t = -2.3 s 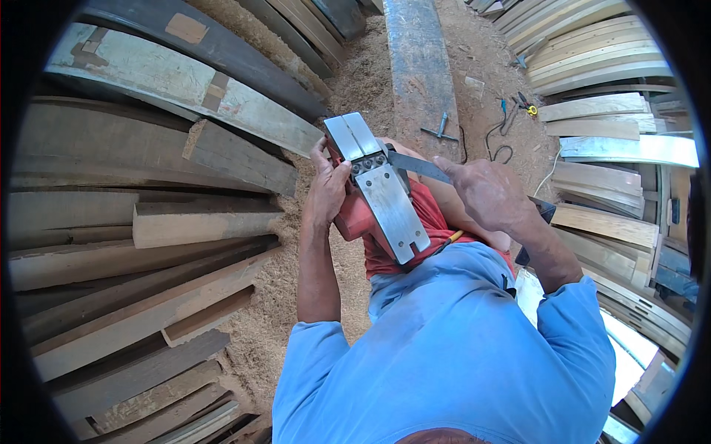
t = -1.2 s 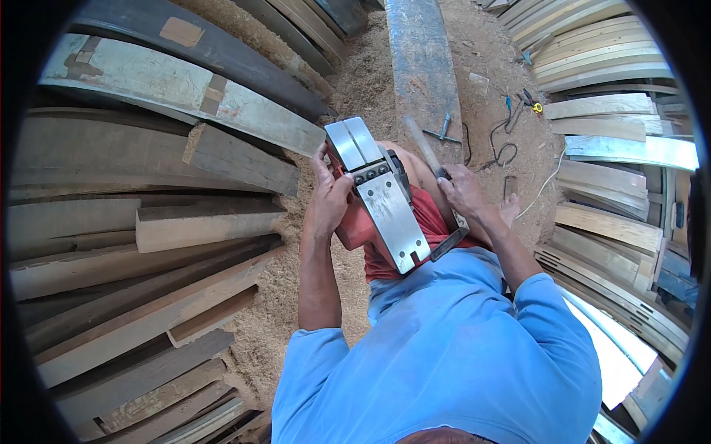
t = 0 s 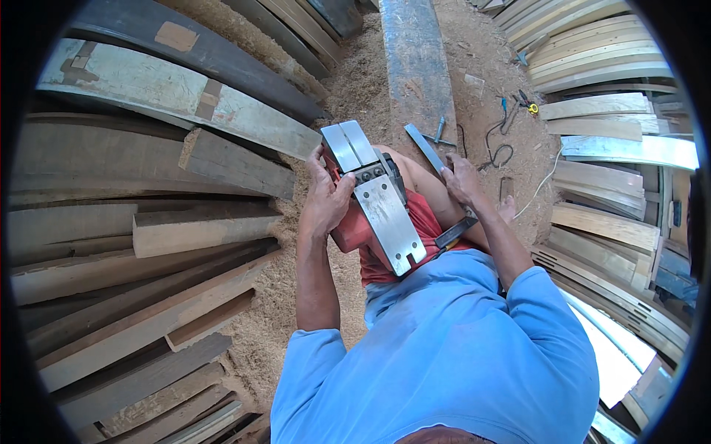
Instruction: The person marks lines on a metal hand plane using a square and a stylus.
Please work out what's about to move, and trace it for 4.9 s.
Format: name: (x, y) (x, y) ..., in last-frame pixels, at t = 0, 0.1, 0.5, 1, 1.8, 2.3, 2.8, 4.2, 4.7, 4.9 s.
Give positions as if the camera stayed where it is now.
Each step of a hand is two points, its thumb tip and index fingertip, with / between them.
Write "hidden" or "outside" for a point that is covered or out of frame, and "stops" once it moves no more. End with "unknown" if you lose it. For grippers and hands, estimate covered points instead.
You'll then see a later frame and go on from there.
steel try square with dark handle: (444, 173) (444, 172) (418, 144) (418, 144) (418, 144) (418, 144) (418, 144) (442, 172) (450, 165) (448, 183)
right hand: (444, 166)/(449, 157) (445, 160)/(450, 150) (387, 171)/(388, 166) (380, 169)/(384, 163) (383, 168)/(382, 162) (382, 166)/(383, 160) (411, 171)/(411, 160) (437, 172)/(445, 166) (454, 174)/(444, 152) (464, 192)/(448, 167)

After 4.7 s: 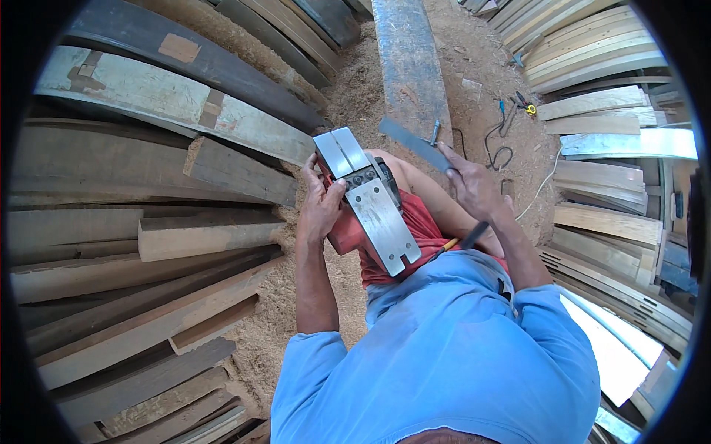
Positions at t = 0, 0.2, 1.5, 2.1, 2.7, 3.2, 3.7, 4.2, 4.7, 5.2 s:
steel try square with dark handle: (442, 163) (440, 178) (435, 190) (430, 169) (429, 166) (434, 166) (439, 167) (440, 161) (459, 186) (459, 186)
left hand: (340, 182)/(316, 155) (340, 180)/(317, 153) (343, 178)/(319, 154) (341, 181)/(315, 157) (342, 185)/(318, 155) (322, 179)/(314, 158) (328, 182)/(316, 164) (345, 180)/(318, 158) stops
right hand: (450, 175)/(439, 153) (460, 191)/(442, 167) (463, 205)/(444, 181) (429, 172)/(429, 150) (432, 172)/(430, 160) (440, 175)/(440, 161) (444, 177)/(445, 160) (441, 171)/(444, 157) (449, 162)/(458, 151) (431, 145)/(430, 138)

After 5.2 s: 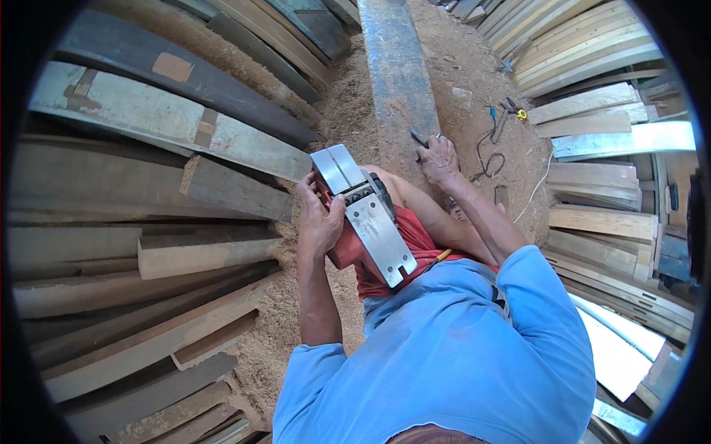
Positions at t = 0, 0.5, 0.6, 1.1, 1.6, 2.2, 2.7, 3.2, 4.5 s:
metal T-handle socket wrench: (421, 141) (422, 151) (422, 151) (418, 159) (377, 189) (382, 183) (377, 188) (411, 149) (421, 148)
right hand: (423, 158)/(421, 151) (428, 156)/(425, 150) (430, 159)/(426, 152) (416, 167)/(415, 162) (398, 192)/(384, 182) (391, 188)/(381, 183) (387, 193)/(377, 186) (413, 153)/(407, 147) (485, 193)/(486, 192)

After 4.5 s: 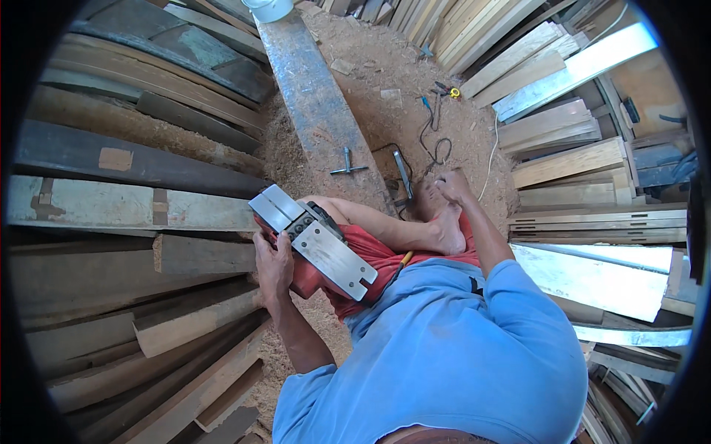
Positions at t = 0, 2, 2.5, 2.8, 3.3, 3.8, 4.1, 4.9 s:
steel try square with dark handle: (402, 172) (419, 197) (460, 140) (468, 119) (444, 90) (382, 233) (423, 276) (302, 375)
left hand: (282, 232)/(270, 230) (288, 225)/(274, 226) (284, 225)/(274, 225) (283, 225)/(271, 223) (283, 225)/(272, 225) (286, 224)/(274, 223) (283, 228)/(270, 227) (280, 250)/(261, 234)
right hand: (434, 183)/(435, 183) (429, 171)/(428, 167) (466, 140)/(477, 132) (462, 122)/(483, 115) (429, 87)/(431, 98) (386, 140)/(377, 154) (414, 187)/(399, 192) (371, 175)/(361, 187)

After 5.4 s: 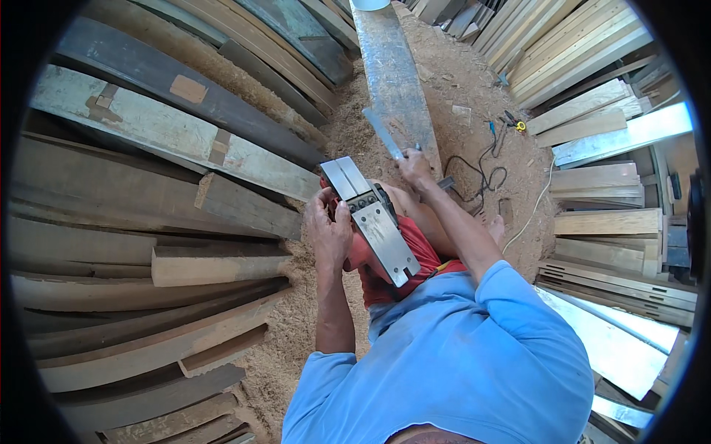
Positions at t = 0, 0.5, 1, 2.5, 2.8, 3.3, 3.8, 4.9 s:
steel try square with dark handle: (400, 155) (366, 159) (366, 159) (444, 187) (377, 292) (366, 292) stops
right hand: (396, 158)/(399, 159) (401, 163)/(404, 158) (383, 171)/(385, 162) (446, 182)/(437, 207) (374, 272)/(375, 293) (363, 275)/(365, 294) (368, 267)/(365, 287) (368, 264)/(367, 283)

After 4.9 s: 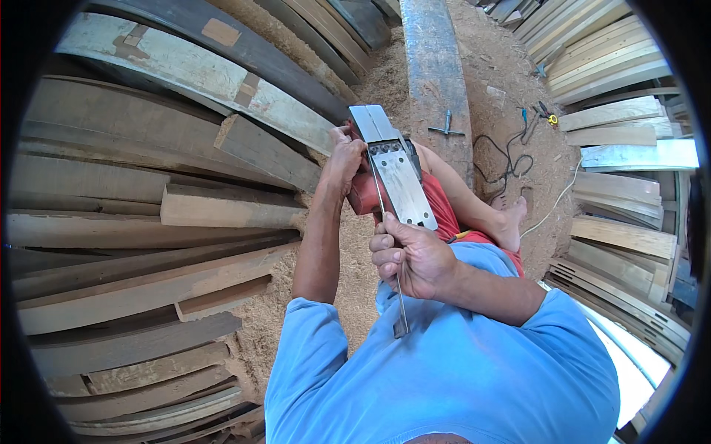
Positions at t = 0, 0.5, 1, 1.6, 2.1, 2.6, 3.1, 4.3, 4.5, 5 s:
steel try square with dark handle: (388, 231) (385, 231) (387, 231) (388, 232) (388, 233) (492, 171) (456, 121) (401, 113) stops
metal T-handle socket wrench: (447, 125) (447, 125) (447, 125) (447, 125) (447, 125) (447, 125) (447, 125) (430, 120) (407, 142) (387, 155)
left hand: (363, 144)/(352, 128) (362, 143)/(352, 129) (363, 143)/(352, 129) (364, 143)/(354, 129) (364, 144)/(354, 129) (368, 159)/(348, 136) (360, 157)/(347, 139) (366, 152)/(351, 133) stops
right hand: (390, 210)/(387, 229) (389, 211)/(384, 228) (389, 214)/(387, 232) (390, 212)/(387, 230) (387, 215)/(387, 233) (494, 154)/(489, 163) (445, 127)/(448, 132) (429, 123)/(431, 123) (410, 140)/(410, 141) (399, 157)/(395, 151)

